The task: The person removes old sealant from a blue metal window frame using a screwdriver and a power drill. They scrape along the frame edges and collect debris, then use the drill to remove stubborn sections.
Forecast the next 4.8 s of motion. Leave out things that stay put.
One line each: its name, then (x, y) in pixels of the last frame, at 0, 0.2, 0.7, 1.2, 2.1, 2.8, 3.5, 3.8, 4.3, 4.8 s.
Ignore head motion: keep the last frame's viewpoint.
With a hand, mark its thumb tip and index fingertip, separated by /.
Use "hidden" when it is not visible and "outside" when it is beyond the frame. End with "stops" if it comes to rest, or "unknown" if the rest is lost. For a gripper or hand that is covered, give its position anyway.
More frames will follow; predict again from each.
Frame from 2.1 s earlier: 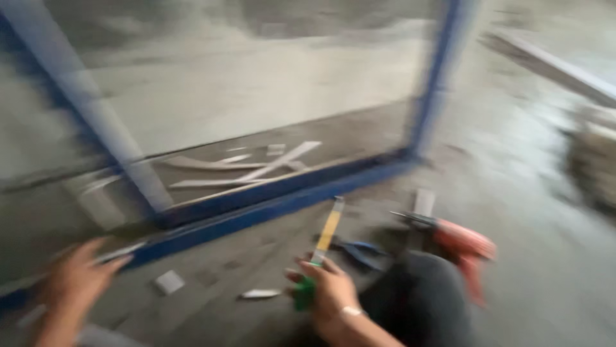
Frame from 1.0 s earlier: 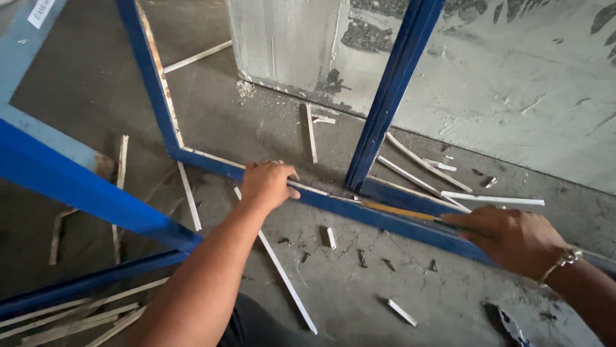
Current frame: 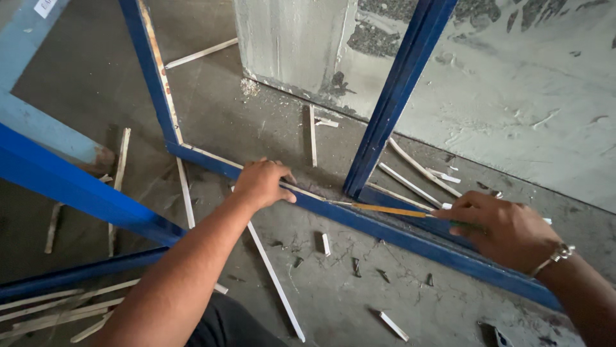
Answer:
green-handled scraping tool with yellow blade: (412, 213) (409, 228) (407, 212) (389, 223) (387, 220) (357, 185) (362, 208) (335, 176) (436, 231) (428, 231)
right hand: (455, 237)/(438, 217) (434, 248)/(419, 228) (443, 237)/(429, 217) (419, 246)/(404, 223) (423, 243)/(404, 223) (414, 199)/(395, 194) (387, 225)/(372, 207) (379, 183)/(362, 177) (487, 265)/(470, 245) (473, 258)/(448, 235)

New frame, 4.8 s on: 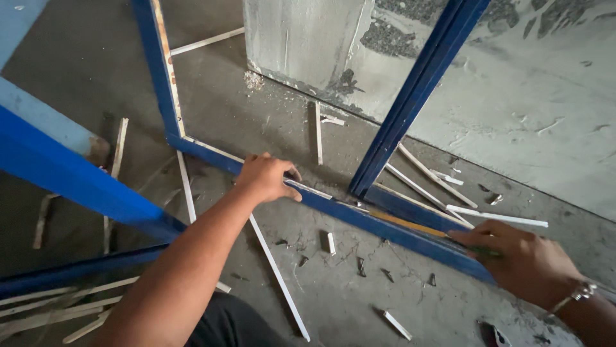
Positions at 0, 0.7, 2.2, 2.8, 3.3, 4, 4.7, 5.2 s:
green-handled scraping tool with yellow blade: (431, 231) (412, 228) (410, 219) (422, 232) (423, 216) (413, 224) (405, 225) (411, 214)
left hand: (299, 202)/(296, 180) (299, 202)/(295, 181) (300, 202)/(295, 178) (301, 203)/(296, 181) (299, 203)/(295, 182) (299, 203)/(294, 181) (297, 201)/(293, 180) (311, 202)/(306, 181)
right hand: (475, 258)/(451, 236) (443, 252)/(429, 233) (448, 247)/(427, 220) (459, 258)/(446, 239) (456, 233)/(439, 214) (442, 244)/(429, 226) (432, 242)/(414, 227) (436, 237)/(421, 217)

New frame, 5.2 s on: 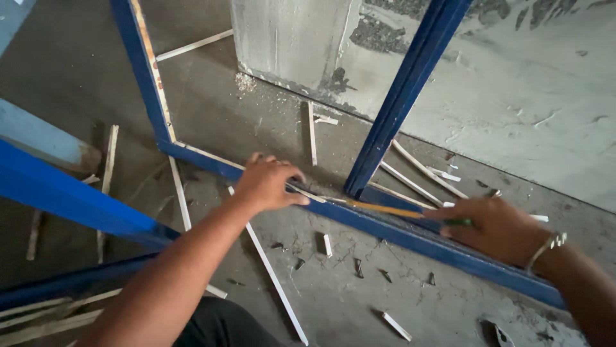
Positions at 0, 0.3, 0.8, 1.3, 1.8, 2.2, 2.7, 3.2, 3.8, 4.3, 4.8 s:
green-handled scraping tool with yellow blade: (408, 213) (416, 213) (422, 215) (450, 231) (432, 218) (420, 231) (417, 233) (410, 231) (410, 229) (403, 214) (394, 225)
left hand: (307, 204)/(301, 182) (326, 206)/(314, 195) (326, 204)/(314, 193) (325, 196)/(311, 191) (324, 198)/(310, 192) (324, 198)/(311, 194) (323, 196)/(310, 192) (320, 193)/(309, 191) (298, 210)/(292, 180) (292, 207)/(284, 185) (295, 208)/(285, 184)
right hand: (433, 236)/(418, 216) (449, 234)/(435, 214) (457, 228)/(445, 215) (496, 263)/(480, 239) (477, 235)/(462, 224) (455, 246)/(446, 235) (443, 254)/(434, 235) (437, 250)/(424, 232) (438, 251)/(429, 230) (448, 237)/(435, 224) (422, 251)/(410, 229)

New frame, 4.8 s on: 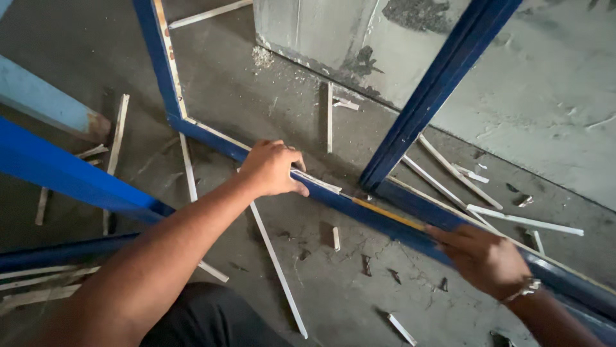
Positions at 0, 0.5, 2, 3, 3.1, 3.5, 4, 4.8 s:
green-handled scraping tool with yellow blade: (409, 223) (409, 220) (405, 215) (387, 231) (389, 231) (390, 229) (364, 217) (363, 198)
left hand: (305, 195)/(297, 170) (305, 195)/(298, 170) (280, 184)/(278, 158) stops
right hand: (437, 253)/(426, 229) (442, 244)/(428, 221) (424, 237)/(415, 213) (409, 265)/(412, 238) (410, 267)/(412, 239) (415, 264)/(416, 241) (385, 246)/(388, 224) (388, 225)/(387, 203)

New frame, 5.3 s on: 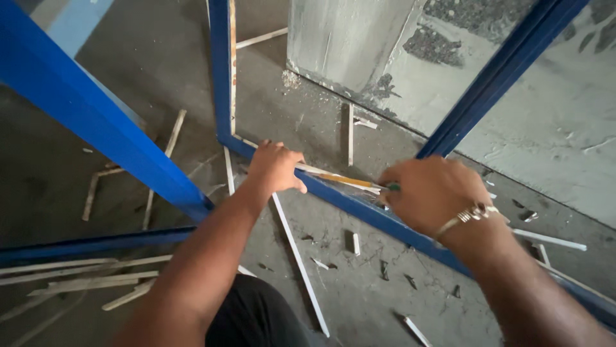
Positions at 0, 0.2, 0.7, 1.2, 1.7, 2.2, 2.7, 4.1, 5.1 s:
green-handled scraping tool with yellow blade: (358, 182) (378, 208) (358, 184) (363, 204) (350, 194) (327, 159) (331, 183) (273, 127) (399, 204)
white sealant strip: (310, 169) (310, 169) (310, 169) (310, 169) (310, 169) (305, 161) (305, 163) (281, 118) (232, 38)
left hand: (303, 192)/(301, 165) (305, 192)/(302, 165) (305, 193)/(302, 168) (255, 132)/(234, 106) (215, 112)/(217, 115) (216, 116)/(218, 115) (215, 120)/(217, 113) (223, 129)/(217, 111) (238, 89)/(236, 88)
right hand: (391, 199)/(389, 190) (399, 228)/(395, 213) (384, 202)/(386, 194) (383, 229)/(384, 210) (373, 217)/(370, 200) (355, 165)/(355, 161) (353, 203)/(354, 191) (296, 105)/(303, 102) (413, 239)/(428, 229)

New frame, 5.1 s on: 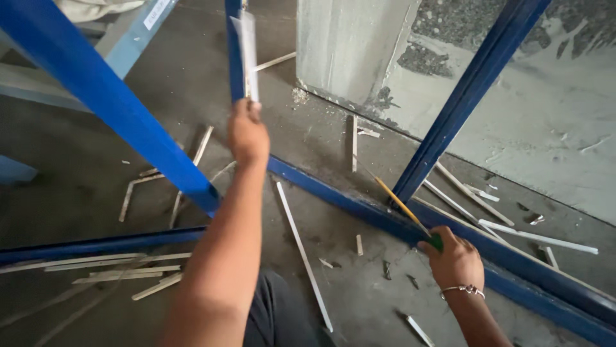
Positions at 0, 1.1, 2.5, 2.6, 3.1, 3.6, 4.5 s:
green-handled scraping tool with yellow blade: (404, 209) (403, 210) (419, 203) (420, 202) (415, 210) (405, 211) (399, 210)
white sealant strip: (248, 63) (323, 113) (277, 70) (252, 58) (333, 98) (343, 121) (244, 83)
left hand: (252, 106)/(251, 105) (286, 137)/(285, 132) (276, 115)/(278, 113) (261, 113)/(261, 105) (287, 125)/(289, 132) (298, 136)/(293, 131) (293, 120)/(288, 128)
right hand: (418, 243)/(434, 234) (419, 244)/(434, 233) (433, 237)/(450, 224) (430, 234)/(448, 222) (429, 245)/(447, 229) (422, 245)/(438, 234) (418, 245)/(432, 235)

